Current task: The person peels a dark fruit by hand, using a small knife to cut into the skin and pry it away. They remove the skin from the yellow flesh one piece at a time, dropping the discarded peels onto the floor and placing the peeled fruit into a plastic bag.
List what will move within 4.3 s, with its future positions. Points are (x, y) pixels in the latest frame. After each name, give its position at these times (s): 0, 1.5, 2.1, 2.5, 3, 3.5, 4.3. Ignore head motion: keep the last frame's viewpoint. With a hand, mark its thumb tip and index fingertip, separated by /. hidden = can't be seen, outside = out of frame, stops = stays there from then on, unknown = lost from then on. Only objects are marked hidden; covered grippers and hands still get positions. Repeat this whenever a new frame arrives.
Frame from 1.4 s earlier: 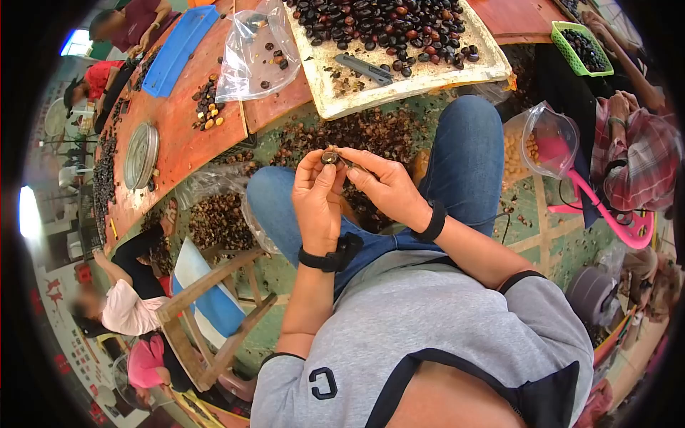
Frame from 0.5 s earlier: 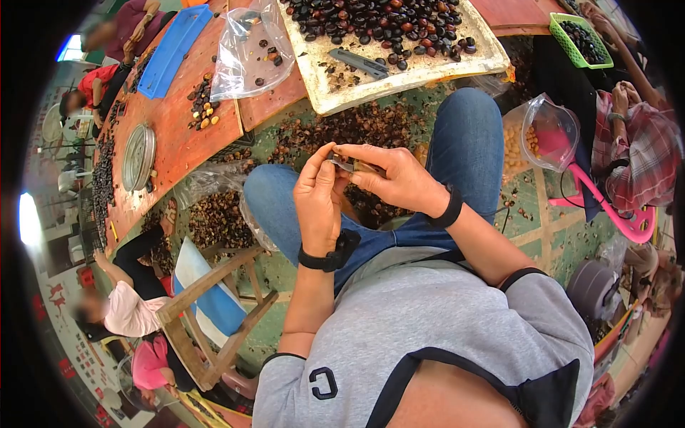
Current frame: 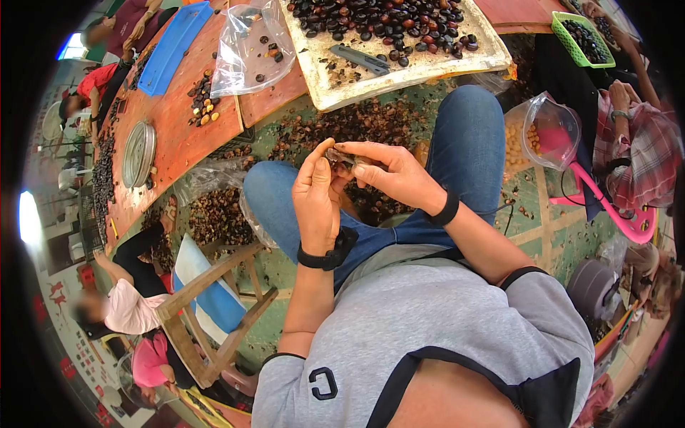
small paring knife: (352, 159) (352, 171) (343, 163) (336, 171) stops
dark fruit with yellow flesh: (331, 156) (335, 164) (318, 161) stops
left hand: (321, 158)/(330, 141) (327, 165)/(335, 148) (317, 168)/(312, 151) (316, 169)/(309, 155) stops
right hand: (357, 171)/(342, 148) (357, 181)/(343, 157) (346, 171)/(338, 144) (339, 181)/(325, 154) (343, 183)/(328, 154) (343, 182)/(327, 152) (343, 175)/(330, 149)

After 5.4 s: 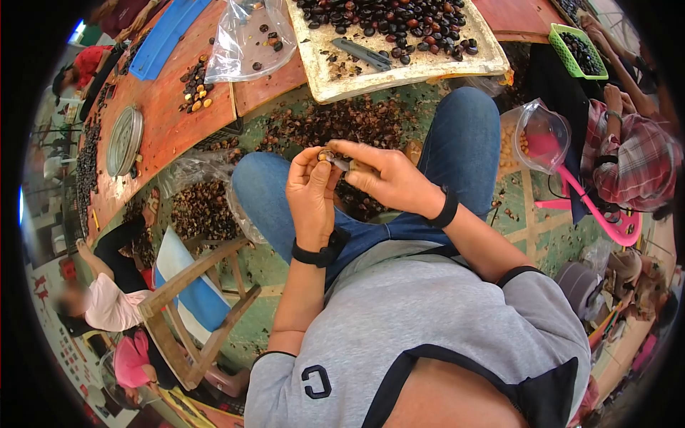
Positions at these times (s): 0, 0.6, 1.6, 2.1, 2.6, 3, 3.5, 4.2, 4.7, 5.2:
small paring knife: (349, 166) (351, 170) (356, 167) (358, 169) (357, 170) (353, 165) (354, 164) (344, 154) (335, 163) (334, 160)
dark fruit with yellow flesh: (324, 157) (329, 161) (334, 160) (333, 161) (337, 165) (336, 159) (335, 155) (307, 154) (314, 154) (318, 154)
left hand: (321, 162)/(318, 148) (329, 165)/(324, 150) (334, 167)/(330, 150) (333, 165)/(328, 147) (335, 169)/(333, 152) (335, 164)/(332, 148) (336, 161)/(333, 145) (306, 160)/(298, 144) (310, 161)/(307, 148) (314, 162)/(309, 150)
right hand: (352, 175)/(338, 138) (356, 181)/(338, 150) (360, 180)/(343, 153) (362, 181)/(343, 152) (363, 180)/(345, 159) (357, 175)/(342, 151) (359, 175)/(342, 149) (341, 166)/(335, 135) (339, 174)/(323, 141) (338, 170)/(327, 143)

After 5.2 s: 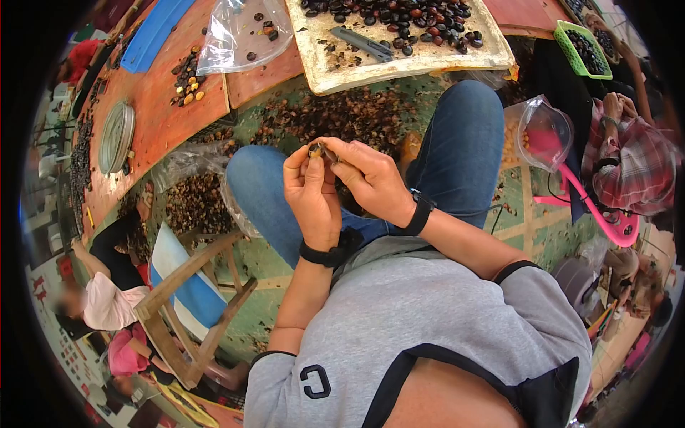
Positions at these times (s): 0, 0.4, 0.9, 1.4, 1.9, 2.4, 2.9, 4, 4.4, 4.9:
small paring knife: (333, 157) (339, 155) (336, 163) (333, 154) (338, 163) (341, 157) (352, 139) (350, 153) (343, 167) (344, 161)
left hand: (311, 160)/(306, 146) (304, 158)/(301, 143) (315, 157)/(310, 137) (314, 159)/(307, 141) (314, 158)/(309, 138) (319, 156)/(311, 140) (321, 155)/(316, 138) (316, 160)/(310, 143) (320, 163)/(316, 147) (331, 160)/(322, 147)
right hand: (337, 168)/(326, 139) (336, 167)/(328, 132) (338, 172)/(327, 135) (335, 165)/(325, 142) (339, 172)/(328, 138) (339, 167)/(328, 142) (354, 148)/(346, 122) (350, 159)/(338, 138) (347, 179)/(334, 146) (350, 172)/(337, 148)

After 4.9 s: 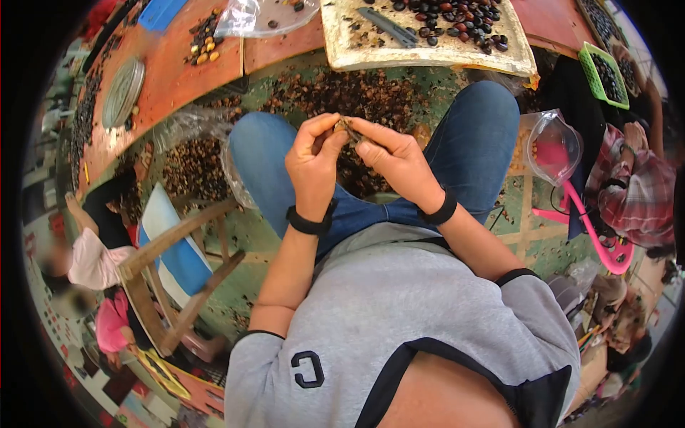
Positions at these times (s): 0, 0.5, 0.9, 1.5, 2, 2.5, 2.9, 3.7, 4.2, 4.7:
left hand: (341, 133)/(334, 119) (326, 130)/(321, 116) (329, 131)/(331, 114) (334, 130)/(334, 113) (338, 132)/(335, 116) (341, 132)/(340, 114) (341, 134)/(343, 116) (339, 137)/(334, 114) (343, 136)/(336, 118) (347, 134)/(341, 122)

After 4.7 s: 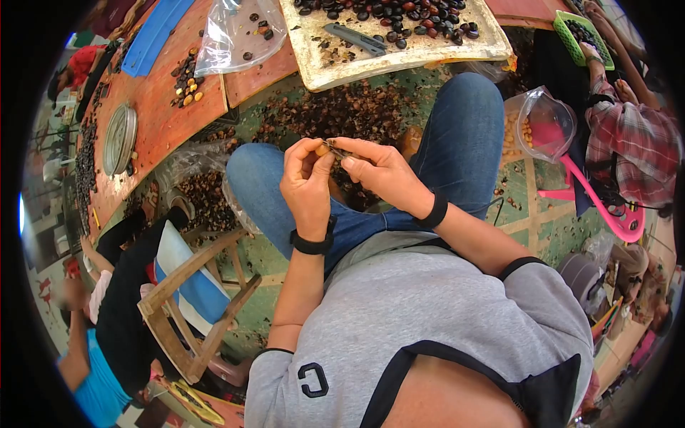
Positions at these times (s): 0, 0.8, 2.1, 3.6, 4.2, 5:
small paring knife: (342, 154) (337, 150) (340, 158) (364, 150) (335, 142) (348, 134)
dark round fruit: hidden hidden hidden (256, 106) (302, 126) (323, 129)
left hand: (329, 154)/(321, 144) (315, 150)/(316, 134) (203, 143)/(201, 128) (252, 121)/(247, 98) (290, 133)/(296, 112) (311, 132)/(321, 117)
right hand: (343, 165)/(333, 145) (344, 161)/(337, 140) (350, 165)/(345, 150) (353, 158)/(366, 152) (340, 153)/(327, 113) (353, 141)/(336, 124)

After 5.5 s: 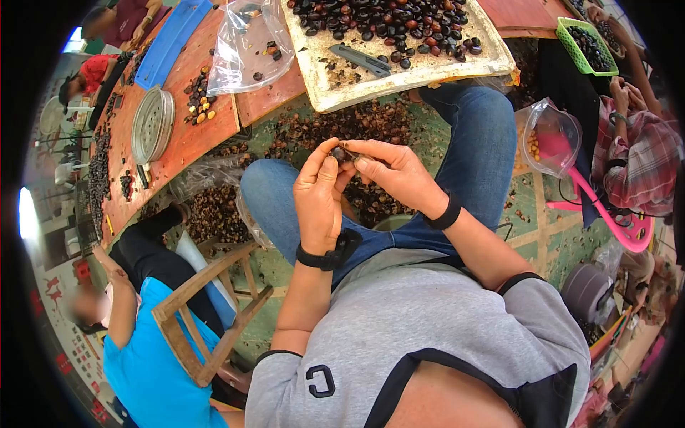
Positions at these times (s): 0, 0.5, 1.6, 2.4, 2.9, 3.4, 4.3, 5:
small paring knife: (356, 157) (354, 165) (356, 143) (355, 153) (356, 168) (357, 173) (359, 165) (354, 166)
left hand: (330, 157)/(334, 141) (320, 154)/(333, 139) (322, 155)/(332, 140) (340, 158)/(332, 138) (339, 163)/(323, 142) (339, 165)/(331, 144) (345, 166)/(336, 146) (331, 165)/(326, 144)
right hand: (358, 164)/(346, 142) (359, 176)/(348, 154) (367, 152)/(354, 146) (358, 165)/(347, 144) (361, 179)/(348, 154) (360, 182)/(352, 155) (360, 174)/(347, 150) (358, 173)/(350, 144)

